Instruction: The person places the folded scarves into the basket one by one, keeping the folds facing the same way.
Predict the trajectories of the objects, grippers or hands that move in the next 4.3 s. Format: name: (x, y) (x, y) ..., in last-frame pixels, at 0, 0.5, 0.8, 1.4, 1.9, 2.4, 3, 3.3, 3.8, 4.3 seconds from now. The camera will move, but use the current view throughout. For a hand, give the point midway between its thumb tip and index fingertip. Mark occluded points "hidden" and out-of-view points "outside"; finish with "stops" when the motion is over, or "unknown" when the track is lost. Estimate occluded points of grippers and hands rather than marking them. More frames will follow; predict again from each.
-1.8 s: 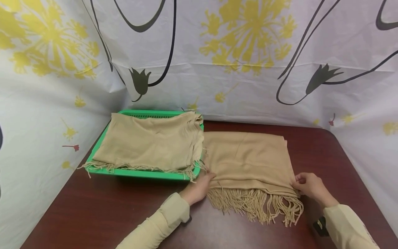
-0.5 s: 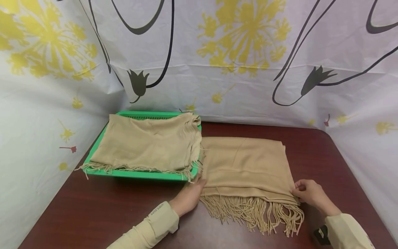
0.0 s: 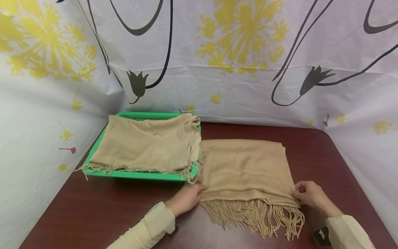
folded tan fringed scarf: (246, 178) (246, 183) (245, 185) (244, 192) (244, 193) (244, 192) (243, 194) (242, 197) (241, 198) (240, 203)
left hand: (209, 191) (205, 195) (203, 197) (197, 201) (195, 199) (197, 195) (196, 198) (193, 200) (189, 197) (189, 205)
right hand: (297, 194) (297, 199) (297, 203) (298, 213) (298, 214) (298, 215) (297, 217) (296, 219) (297, 223) (297, 227)

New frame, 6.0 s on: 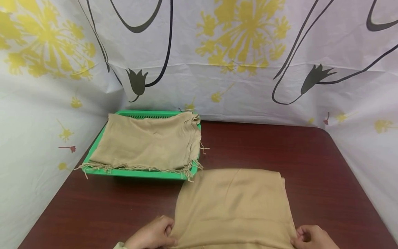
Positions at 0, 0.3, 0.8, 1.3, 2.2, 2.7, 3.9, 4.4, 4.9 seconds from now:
left hand: (176, 239) (176, 241) (183, 235) (187, 217) (189, 205) (189, 196) (189, 197) (187, 199) (179, 201)

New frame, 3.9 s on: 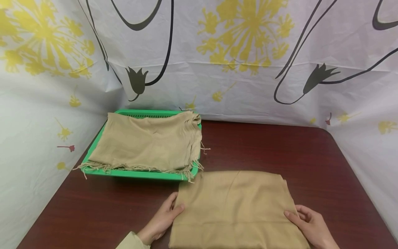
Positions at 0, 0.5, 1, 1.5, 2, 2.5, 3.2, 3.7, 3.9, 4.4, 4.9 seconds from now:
folded tan fringed scarf: (237, 219) (237, 221) (235, 224) (233, 225) (232, 225) (234, 223) (230, 212) (222, 200) (217, 196) (204, 184) (194, 176)
left hand: (189, 198) (187, 200) (179, 202) (175, 206) (173, 209) (171, 206) (162, 192) (153, 178) (149, 174) (140, 162) (134, 151)
right hand: (288, 211) (292, 213) (294, 215) (295, 214) (301, 210) (308, 207) (309, 198) (301, 190) (296, 186) (280, 175) (266, 166)

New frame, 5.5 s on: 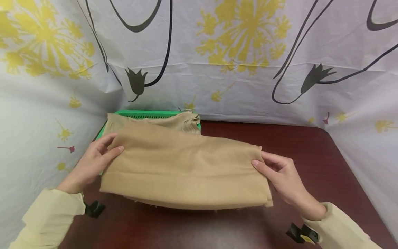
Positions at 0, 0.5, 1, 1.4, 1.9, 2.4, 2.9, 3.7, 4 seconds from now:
folded tan fringed scarf: (185, 168) (178, 161) (171, 155) (165, 150) (161, 147) (158, 143) (157, 140) (154, 136) (153, 136)
left hand: (128, 141) (124, 134) (121, 127) (118, 120) (116, 117) (116, 113) (114, 110) (109, 104) (108, 104)
right hand: (256, 158) (243, 153) (233, 145) (226, 137) (217, 133) (212, 128) (208, 123) (203, 119) (202, 118)

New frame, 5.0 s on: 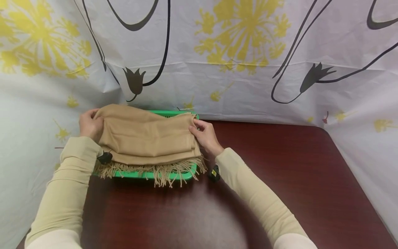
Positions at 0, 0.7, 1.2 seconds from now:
left hand: (103, 113) (107, 119) (109, 122)

